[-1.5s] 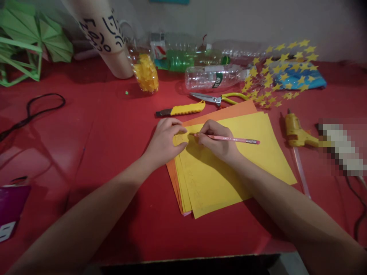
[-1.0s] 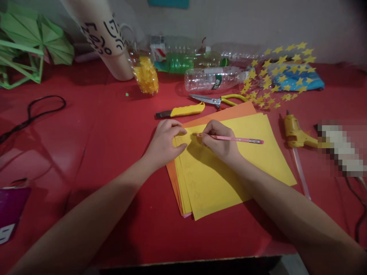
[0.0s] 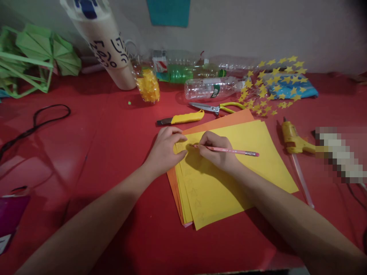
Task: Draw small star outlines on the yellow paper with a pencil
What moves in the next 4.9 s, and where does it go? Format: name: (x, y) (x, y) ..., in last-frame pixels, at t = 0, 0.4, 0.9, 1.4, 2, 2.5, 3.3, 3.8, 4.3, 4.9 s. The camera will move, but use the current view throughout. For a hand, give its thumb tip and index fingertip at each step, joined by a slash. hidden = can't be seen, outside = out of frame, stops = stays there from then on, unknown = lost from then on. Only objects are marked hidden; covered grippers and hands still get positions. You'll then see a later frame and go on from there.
pink pencil: (227, 150) (226, 151) (226, 147) (233, 133) (228, 157) (234, 152) (232, 151) stops
left hand: (184, 148)/(186, 141) (183, 148)/(186, 141) (184, 148)/(186, 141) (180, 144)/(186, 141) (176, 146)/(184, 143) (179, 147)/(184, 143) (175, 146)/(186, 144) (180, 147)/(186, 144) stops
right hand: (199, 147)/(203, 150) (198, 150)/(203, 152) (199, 147)/(203, 148) (210, 129)/(212, 131) (198, 160)/(199, 156) (202, 153)/(205, 152) (202, 154)/(205, 156) (201, 156)/(204, 157) (200, 154)/(206, 156) (200, 149)/(206, 152)

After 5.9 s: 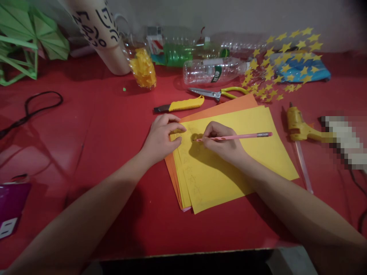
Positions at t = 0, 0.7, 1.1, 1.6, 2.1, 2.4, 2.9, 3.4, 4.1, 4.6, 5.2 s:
pink pencil: (234, 137) (236, 136) (235, 136) (231, 139) (228, 141) (228, 142) (231, 141) (235, 140) (236, 140) (232, 144) (230, 145)
right hand: (204, 140)/(208, 141) (205, 142)/(209, 143) (204, 142)/(208, 143) (199, 142)/(204, 144) (196, 142)/(201, 144) (196, 142)/(201, 145) (199, 141)/(204, 144) (203, 140)/(208, 142) (203, 141)/(209, 142) (200, 144)/(206, 146) (198, 146)/(205, 149)

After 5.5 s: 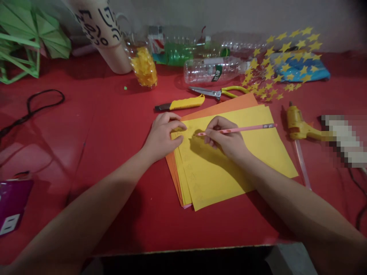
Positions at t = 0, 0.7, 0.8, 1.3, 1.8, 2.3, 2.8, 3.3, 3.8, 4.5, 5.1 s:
pink pencil: (235, 130) (239, 142) (236, 148) (235, 151) (235, 150) (235, 150) (234, 150) (234, 148) (234, 148) (238, 148) (240, 149)
left hand: (180, 134)/(185, 130) (179, 138)/(187, 129) (179, 139)/(187, 129) (180, 144)/(188, 135) stops
right hand: (202, 130)/(209, 134) (205, 147)/(207, 143) (205, 150)/(205, 147) (202, 150)/(206, 152) (202, 150)/(207, 153) (201, 150)/(207, 153) (201, 151)/(207, 154) (202, 145)/(207, 149) (201, 144)/(208, 148) (206, 148)/(212, 151) (207, 149)/(214, 152)

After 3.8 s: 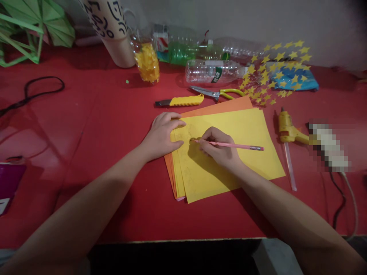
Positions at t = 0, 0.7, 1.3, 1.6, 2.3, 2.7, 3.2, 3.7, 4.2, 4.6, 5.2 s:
right hand: (198, 140)/(204, 145) (202, 144)/(208, 147) (203, 146)/(209, 148) (203, 146)/(209, 148) (198, 145)/(204, 148) (195, 145)/(201, 148) (196, 144)/(200, 148) (198, 143)/(205, 147) (202, 143)/(208, 147) (202, 143)/(209, 147) (200, 146)/(205, 149)

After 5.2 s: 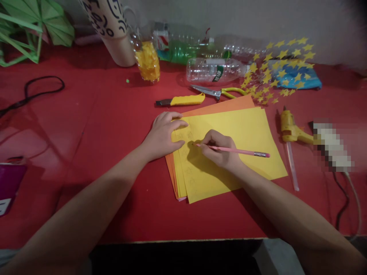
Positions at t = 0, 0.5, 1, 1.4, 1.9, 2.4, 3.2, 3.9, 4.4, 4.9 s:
pink pencil: (232, 150) (230, 152) (229, 152) (239, 140) (234, 155) (234, 155) (232, 154) stops
left hand: (182, 140)/(186, 127) (182, 141)/(187, 127) (182, 140)/(187, 127) (182, 140)/(187, 129) (183, 142)/(188, 130) (180, 144)/(188, 135) unknown
right hand: (201, 146)/(207, 149) (199, 148)/(206, 151) (198, 149)/(205, 152) (206, 133)/(211, 140) (202, 150)/(203, 148) (203, 152)/(205, 155) (201, 152)/(204, 155) (200, 150)/(205, 154) (200, 148)/(204, 151) (200, 146)/(205, 149)

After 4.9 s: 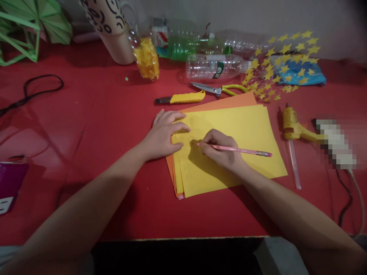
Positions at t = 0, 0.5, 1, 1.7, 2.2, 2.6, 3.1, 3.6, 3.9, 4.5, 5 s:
right hand: (200, 144)/(205, 148) (202, 146)/(206, 149) (205, 149)/(209, 151) (206, 150)/(210, 152) (203, 150)/(208, 152) (200, 149)/(204, 152) (197, 150)/(201, 152) (197, 149)/(203, 152) (199, 149)/(205, 151) (204, 149)/(208, 151) (204, 148)/(209, 152)

